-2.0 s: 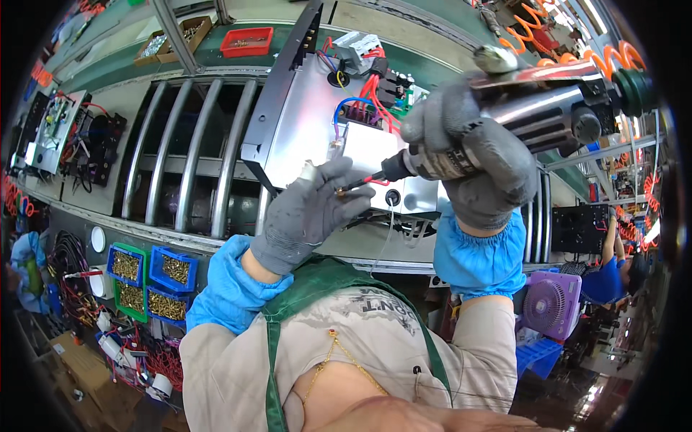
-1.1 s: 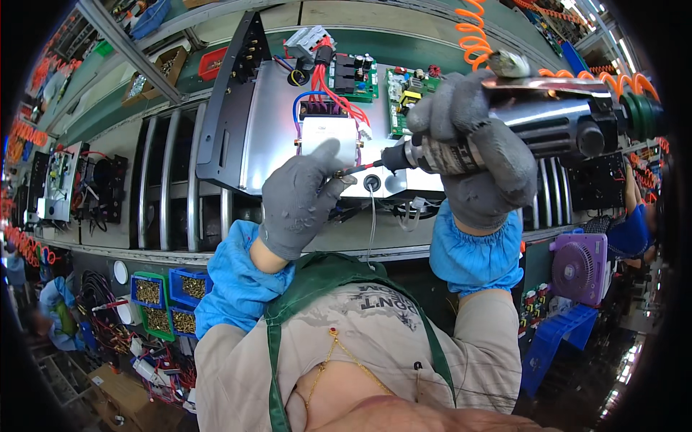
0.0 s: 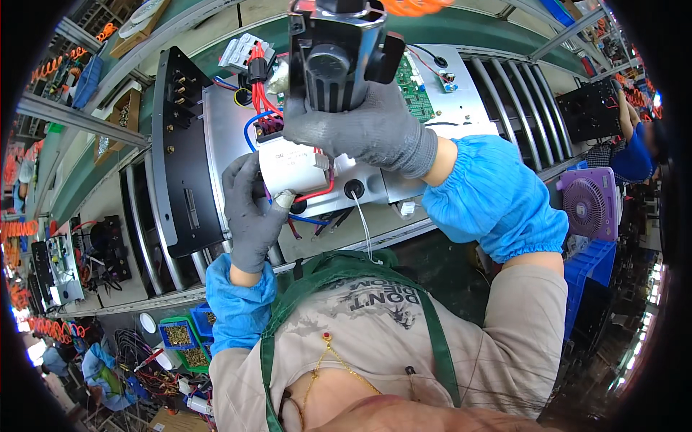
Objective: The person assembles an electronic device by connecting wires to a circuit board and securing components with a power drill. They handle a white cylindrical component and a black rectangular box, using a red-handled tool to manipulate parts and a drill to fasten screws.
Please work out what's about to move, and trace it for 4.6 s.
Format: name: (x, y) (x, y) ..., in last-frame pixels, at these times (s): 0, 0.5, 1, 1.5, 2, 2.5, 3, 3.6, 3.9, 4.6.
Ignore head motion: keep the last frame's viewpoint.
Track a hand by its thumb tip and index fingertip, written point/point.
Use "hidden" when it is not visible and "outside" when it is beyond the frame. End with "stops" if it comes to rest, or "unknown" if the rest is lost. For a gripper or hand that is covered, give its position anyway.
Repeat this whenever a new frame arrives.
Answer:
pneumatic screwdriver: (335, 65) (349, 65) (315, 69) (348, 28) (329, 39) (333, 45) (351, 49) (359, 25) (340, 24) (372, 21)
gray circuit breaker with red wires: (245, 53) (245, 53) (245, 53) (245, 53) (245, 53) (245, 53) (245, 53) (245, 53) (245, 53) (245, 10)
left hand: (289, 192)/(259, 154) (290, 192)/(261, 154) (287, 191)/(258, 156) (277, 190)/(253, 156) (280, 192)/(255, 159) (272, 190)/(255, 160) (274, 190)/(258, 158) (268, 184)/(251, 156) (236, 40)/(198, 38) (248, 18)/(226, 2)
right hand: (293, 127)/(298, 106) (297, 128)/(299, 102) (295, 132)/(293, 106) (304, 79)/(314, 48) (300, 99)/(306, 76) (302, 104)/(309, 77) (312, 102)/(314, 78) (318, 47)/(324, 33) (307, 57)/(300, 37) (335, 44)/(328, 20)

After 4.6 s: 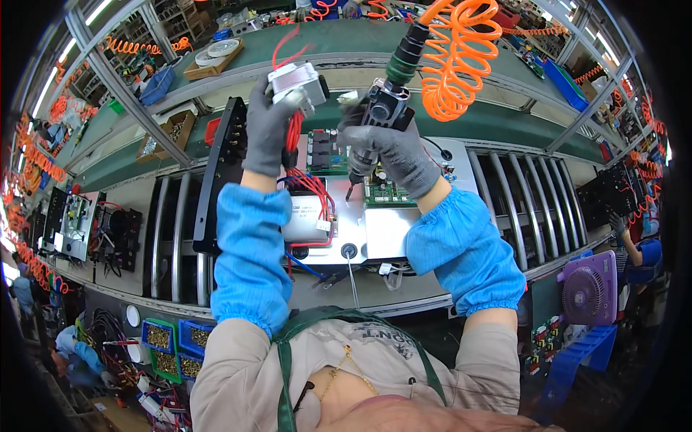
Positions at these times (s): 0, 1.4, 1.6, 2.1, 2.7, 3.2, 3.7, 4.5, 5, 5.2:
pneumatic screwdriver: (378, 119) (332, 143) (307, 175) (260, 209) (274, 205) (266, 209) (272, 212) (252, 208) (310, 219) (271, 224)
gray circuit breaker with red wires: (297, 86) (248, 183) (245, 197) (246, 218) (256, 207) (251, 207) (249, 208) (237, 217) (240, 216) (233, 218)
left hand: (297, 97)/(284, 75) (239, 197)/(256, 165) (227, 216)/(254, 176) (271, 243)/(275, 224) (262, 258)/(243, 247) (264, 255)/(241, 247) (270, 247)/(233, 221) (257, 245)/(226, 213) (252, 244)/(228, 212) (255, 241)/(223, 213)
right hand: (349, 134)/(349, 113) (317, 186)/(303, 144) (297, 214)/(277, 163) (272, 241)/(238, 194) (293, 237)/(270, 215) (282, 241)/(258, 216) (291, 251)/(261, 209) (265, 244)/(241, 201) (271, 208)/(289, 96) (256, 228)/(262, 156)

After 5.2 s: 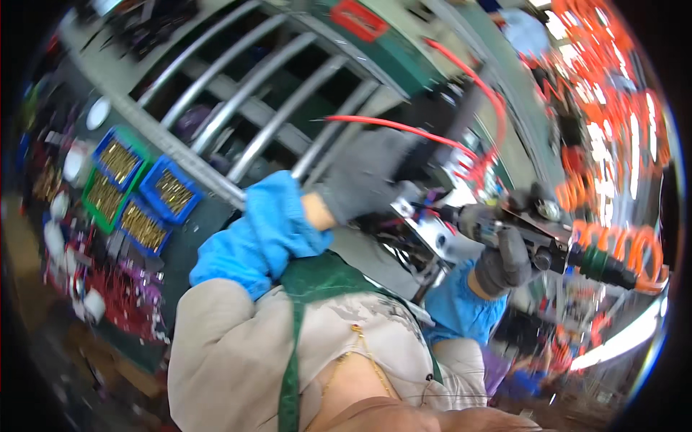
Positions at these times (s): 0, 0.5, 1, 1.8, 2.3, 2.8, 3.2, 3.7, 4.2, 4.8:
pneumatic screwdriver: (524, 240) (498, 216) (512, 235) (506, 216) (532, 271) (529, 283) (531, 283) (535, 284) (603, 158) (555, 86)
gray circuit breaker with red wires: (456, 167) (456, 167) (456, 167) (456, 167) (456, 167) (456, 167) (456, 167) (456, 167) (456, 167) (416, 150)
brass screw: hidden hidden hidden hidden hidden hidden (388, 211) (393, 216) (443, 69) (392, 73)
left hand: (409, 181)/(421, 135) (241, 156)/(235, 136) (136, 153)/(136, 154) (211, 117)/(225, 116) (372, 193)/(380, 189) (393, 203)/(391, 210) (387, 199)/(391, 206) (393, 205)/(396, 210) (376, 154)/(420, 194) (398, 157)/(440, 170)
right hand: (525, 238)/(556, 204) (484, 212)/(507, 181) (487, 229)/(503, 195) (479, 205)/(493, 197) (528, 261)/(532, 238) (534, 282)/(524, 265) (533, 284)/(526, 267) (538, 289)/(529, 274) (635, 181)/(633, 152) (585, 82)/(575, 53)

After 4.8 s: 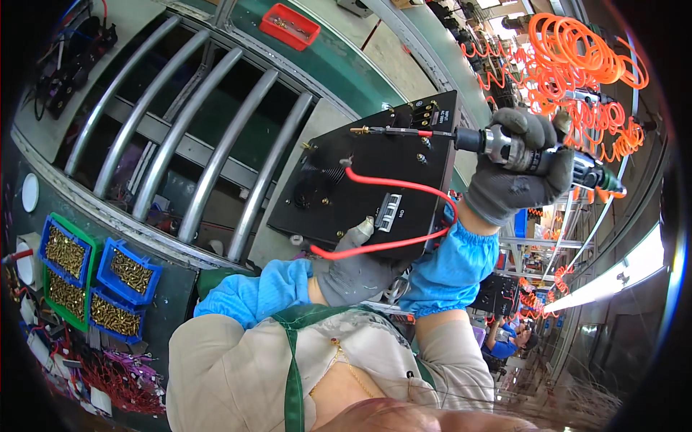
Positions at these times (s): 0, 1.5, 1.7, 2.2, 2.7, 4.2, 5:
pneumatic screwdriver: (541, 157) (321, 76) (294, 82) (281, 93) (291, 95) (349, 45) (564, 109)
left hand: (368, 215)/(408, 214) (370, 225)/(408, 228) (370, 221)/(408, 220) (371, 225)/(413, 221) (373, 222)/(414, 218) (60, 232)/(61, 233) (53, 232)/(54, 237)
right hand: (572, 160)/(569, 124) (292, 52)/(304, 63) (258, 95)/(287, 87) (250, 119)/(273, 103) (247, 103)/(282, 100) (340, 32)/(324, 34) (615, 91)/(572, 21)

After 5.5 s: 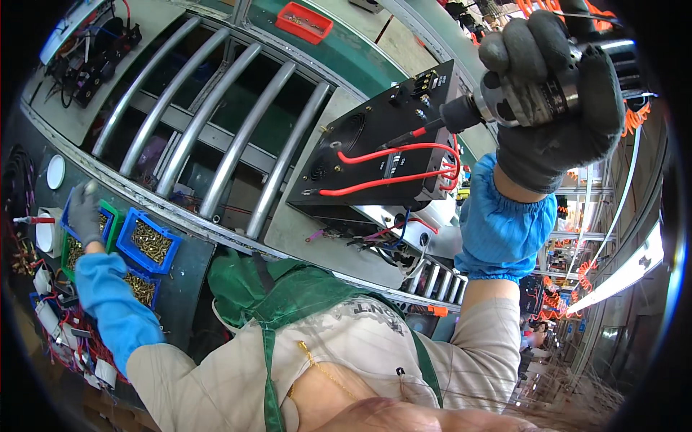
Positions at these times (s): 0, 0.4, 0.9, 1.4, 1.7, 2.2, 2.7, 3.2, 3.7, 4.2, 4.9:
pneumatic screwdriver: (562, 89) (553, 147) (568, 161) (561, 219) (556, 223) (550, 153) (509, 50) (490, 64) (356, 43) (277, 83) (271, 100)
brass screw: hidden hidden hidden (353, 192) (362, 197) (352, 161) (338, 113) (319, 134) hidden hidden hidden
left hand: (95, 184)/(93, 185) (314, 186)/(326, 180) (325, 182)/(338, 177) (340, 189)/(353, 182) (350, 191)/(364, 187) (329, 185)/(367, 194) (369, 164)/(409, 160) (376, 172)/(408, 165) (381, 176)/(416, 175) (382, 175)/(410, 170) (378, 179)/(403, 173)
right hand: (604, 84)/(570, 3) (587, 150)/(555, 25) (598, 168)/(579, 130) (583, 259)/(595, 200) (572, 259)/(603, 178) (574, 168)/(574, 61) (555, 64)/outside (544, 72)/outside outside (236, 69)/(241, 77) (244, 112)/(251, 119)

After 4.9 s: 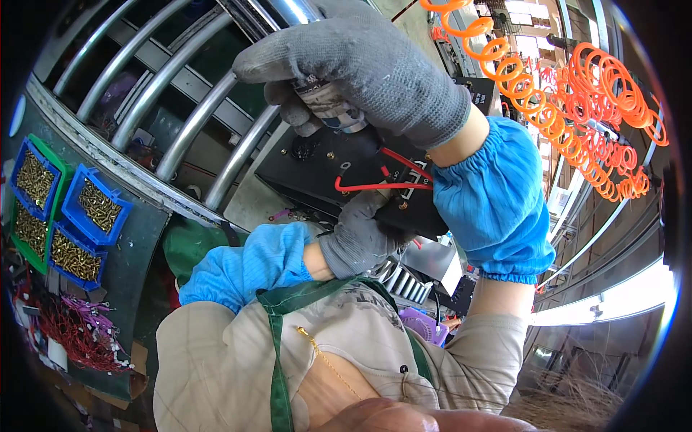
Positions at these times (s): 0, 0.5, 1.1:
pneumatic screwdriver: (303, 59) (300, 57) (513, 126)
gray circuit breaker with red wires: (414, 178) (411, 177) (393, 174)
left hand: (382, 183)/(409, 180) (376, 186)/(396, 191) (316, 201)/(320, 164)
right hand: (259, 68)/(260, 80) (264, 72)/(254, 82) (587, 65)/(521, 1)

